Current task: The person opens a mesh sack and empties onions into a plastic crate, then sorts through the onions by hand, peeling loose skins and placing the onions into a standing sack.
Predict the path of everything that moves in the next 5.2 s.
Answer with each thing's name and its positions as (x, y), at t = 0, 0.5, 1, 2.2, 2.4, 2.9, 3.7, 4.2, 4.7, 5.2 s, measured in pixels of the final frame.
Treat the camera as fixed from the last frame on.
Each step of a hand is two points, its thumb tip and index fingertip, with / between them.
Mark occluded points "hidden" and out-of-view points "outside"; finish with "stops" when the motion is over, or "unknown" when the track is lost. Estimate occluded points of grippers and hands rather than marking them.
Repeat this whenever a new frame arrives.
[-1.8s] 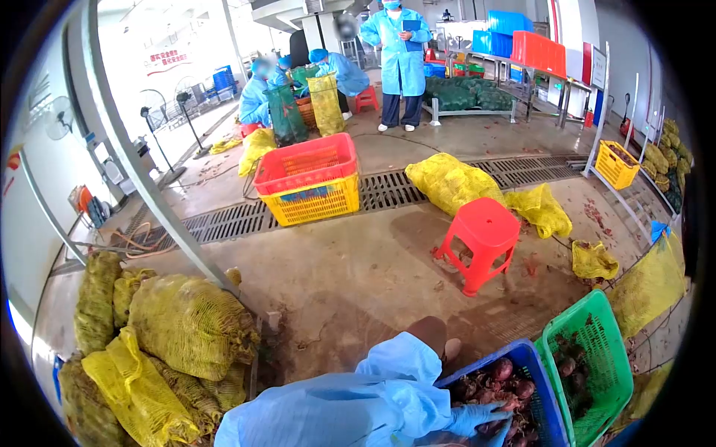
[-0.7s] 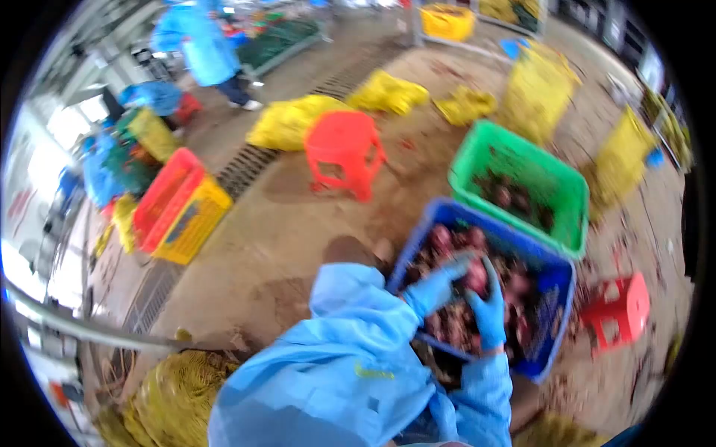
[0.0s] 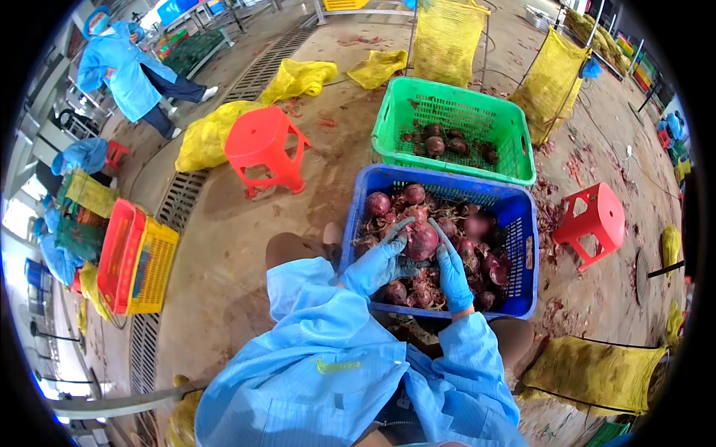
large purple onion: (420, 240) (424, 246) (433, 250) hidden hidden hidden hidden hidden hidden hidden
dull brownish onion: hidden hidden hidden (425, 236) (425, 236) (425, 236) (431, 224) (442, 125) hidden hidden
round red onion: hidden hidden hidden (457, 275) (457, 275) (458, 269) (444, 283) (449, 278) (445, 275) (453, 243)
left hand: (401, 234)/(414, 222) (414, 233)/(420, 230) (412, 237)/(417, 236) (384, 265)/(382, 240) (383, 281)/(379, 254) (417, 244)/(420, 227) (438, 240)/(440, 210) (445, 128)/(443, 132) (453, 257)/(455, 255) (443, 226)/(454, 224)
right hand: (439, 246)/(433, 226) (443, 249)/(435, 229) (429, 258)/(439, 235) (537, 299)/(542, 285) (462, 281)/(466, 270) (448, 275)/(465, 267) (435, 291)/(451, 281) (438, 284)/(455, 272) (442, 273)/(450, 261) (441, 256)/(463, 233)

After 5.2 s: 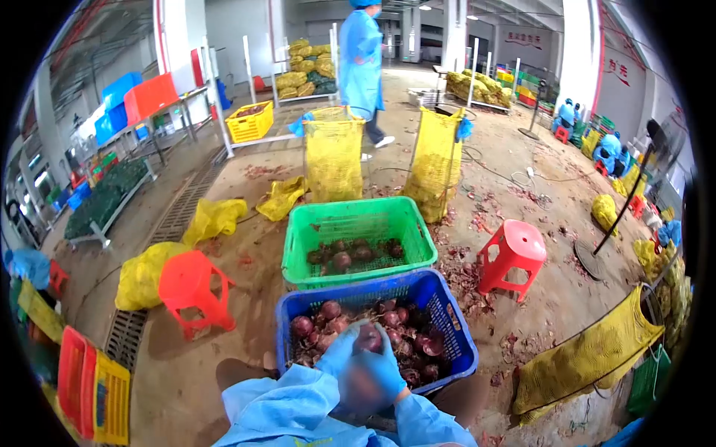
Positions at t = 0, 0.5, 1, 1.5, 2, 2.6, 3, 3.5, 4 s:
small pale brown onion: hidden hidden hidden hidden hidden (333, 341) (366, 356) (365, 358) (362, 343)
left hand: (355, 328)/(366, 323) (353, 332)/(362, 320) (350, 333)/(362, 326) (324, 348)/(330, 341) (318, 359)/(313, 350) (341, 347)/(329, 338) (374, 366)/(372, 342) (369, 366)/(372, 342) (364, 347)/(361, 331)
right hand: (362, 353)/(376, 328) (362, 354)/(377, 322) (360, 358)/(374, 329) (369, 331)/(362, 326) (406, 346)/(404, 342) (382, 369)/(379, 363) (372, 351)/(359, 349) (375, 347)/(362, 344) (377, 341)/(370, 329)

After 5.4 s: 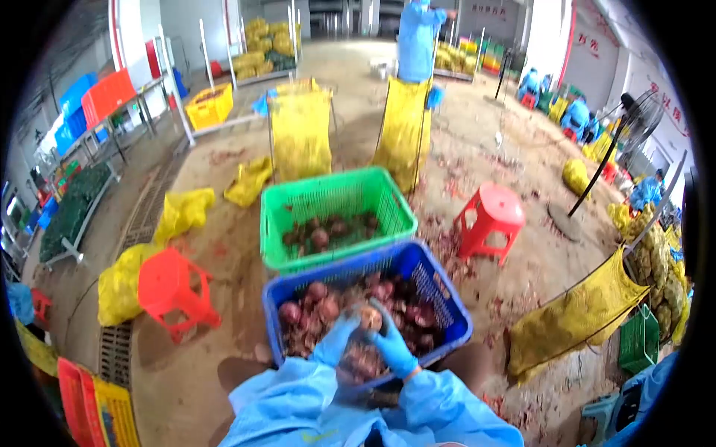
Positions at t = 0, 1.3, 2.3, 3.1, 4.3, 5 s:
small pale brown onion: (368, 318) (358, 310) (355, 325) (413, 306) hidden hidden
glossy red onion: hidden hidden hidden hidden (301, 353) (480, 300)
left hand: (357, 317)/(367, 310) (341, 303)/(356, 298) (343, 322)/(356, 318) (341, 379)/(313, 350) (314, 366)/(297, 338) (320, 360)/(302, 334)
right hand: (366, 332)/(373, 301) (353, 329)/(361, 294) (357, 334)/(360, 319) (425, 310)/(420, 295) (361, 336)/(349, 329) (475, 307)/(485, 289)

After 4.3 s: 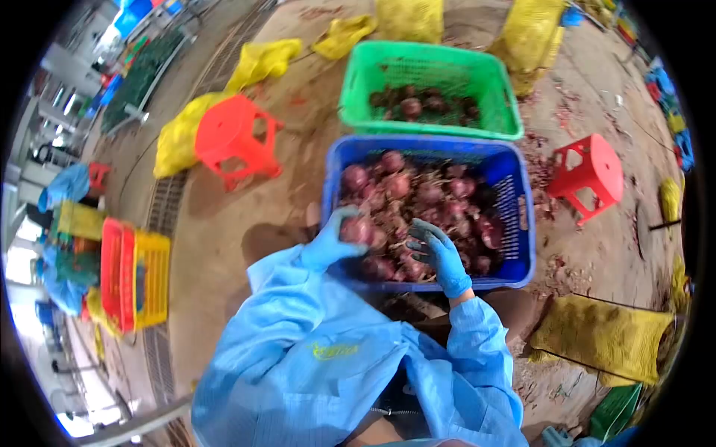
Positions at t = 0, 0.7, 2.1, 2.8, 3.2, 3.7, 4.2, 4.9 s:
glossy red onion: (356, 231) (560, 259) hidden hidden hidden hidden hidden hidden
large dusty red onion: hidden hidden (407, 235) (447, 230) (462, 95) hidden hidden hidden
loose onion skin scrap: hidden hidden hidden hidden hidden (352, 206) (405, 48) hidden
clump of onion skins: hidden hidden hidden hidden hidden hidden (407, 246) (438, 62)
left hand: (365, 250)/(357, 213) (372, 245)/(364, 210) (398, 242)/(400, 222) (433, 230)/(431, 212) (340, 234)/(336, 223) (355, 240)/(360, 209) (401, 148)/(400, 142) (387, 242)/(390, 210)
right hand: (428, 236)/(418, 222) (553, 264)/(568, 250) (410, 251)/(422, 215) (460, 237)/(459, 216) (491, 110)/(470, 103) (430, 249)/(427, 240) (401, 258)/(413, 236) (475, 128)/(482, 121)

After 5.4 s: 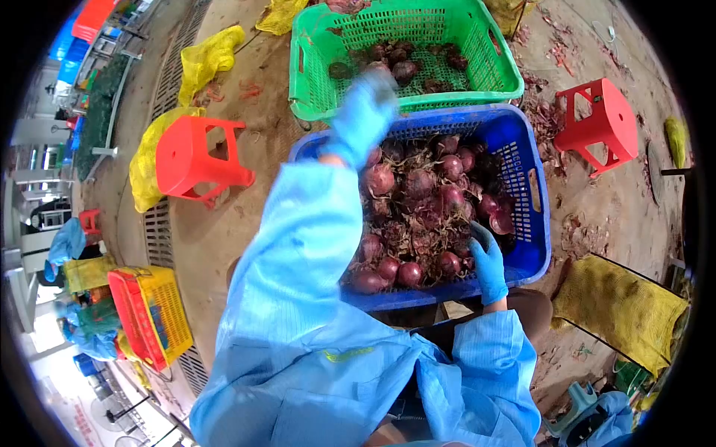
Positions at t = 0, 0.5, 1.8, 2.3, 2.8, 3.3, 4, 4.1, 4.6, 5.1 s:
dark withered onion: hidden hidden (493, 253) (467, 236) (442, 155) hidden hidden hidden hidden hidden
elongated red onion: (367, 282) (367, 282) (367, 282) (367, 282) (378, 270) (321, 254) (350, 255) (356, 255) (359, 250) (386, 252)
large pinkish-red onion: (379, 179) (379, 179) (379, 179) (379, 179) (379, 179) (379, 179) (384, 189) (400, 203) (656, 321) hidden
left hand: (397, 102)/(386, 86) (385, 210)/(392, 202) (386, 213)/(379, 189) (361, 281)/(357, 261) (381, 275)/(368, 263) (301, 233)/(332, 223) (333, 239)/(352, 236) (340, 238)/(357, 237) (361, 250)/(362, 234) (371, 236)/(381, 247)
right hand: (471, 241)/(474, 223) (411, 197)/(415, 161) (500, 242)/(498, 230) (465, 259)/(459, 239) (473, 140)/(454, 143) (392, 203)/(395, 184) (376, 199)/(399, 171) (394, 220)/(420, 181) (643, 328)/(663, 321) unknown

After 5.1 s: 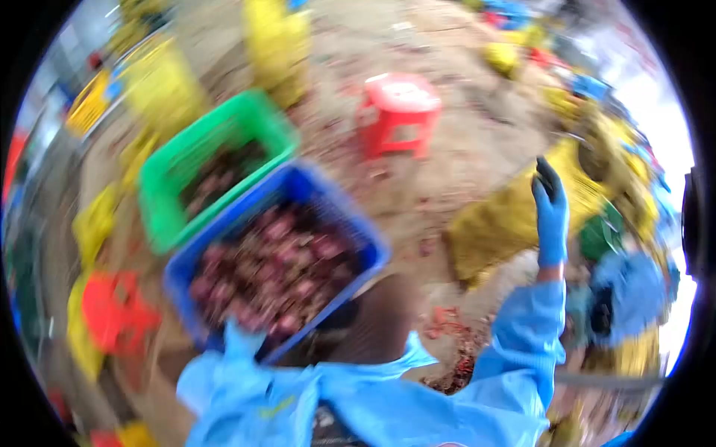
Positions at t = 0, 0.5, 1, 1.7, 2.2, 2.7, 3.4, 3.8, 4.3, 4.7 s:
elongated red onion: (256, 320) (269, 305) (253, 298) (248, 301) (243, 314) (157, 192) hidden hidden hidden hidden
red onion with loose skin: (201, 288) (201, 288) (206, 296) (216, 313) (234, 320) (172, 322) (200, 310) (222, 303) (231, 319) (234, 304)
left hand: (232, 311)/(242, 315) (225, 304)/(229, 298) (211, 297)/(200, 281) (235, 328)/(189, 296) (217, 319)/(219, 305) (164, 333)/(146, 308) (187, 318)/(181, 293) (216, 314)/(202, 291) (214, 315)/(208, 296) (216, 301)/(219, 292)
right hand: (531, 185)/(538, 164) (275, 295)/(272, 295) (261, 303)/(262, 281) (265, 285)/(246, 282) (255, 291)/(236, 297) (179, 220)/(185, 222) (209, 317)/(209, 289) (234, 310)/(231, 285) (234, 311)/(230, 299) (227, 315)/(229, 292)

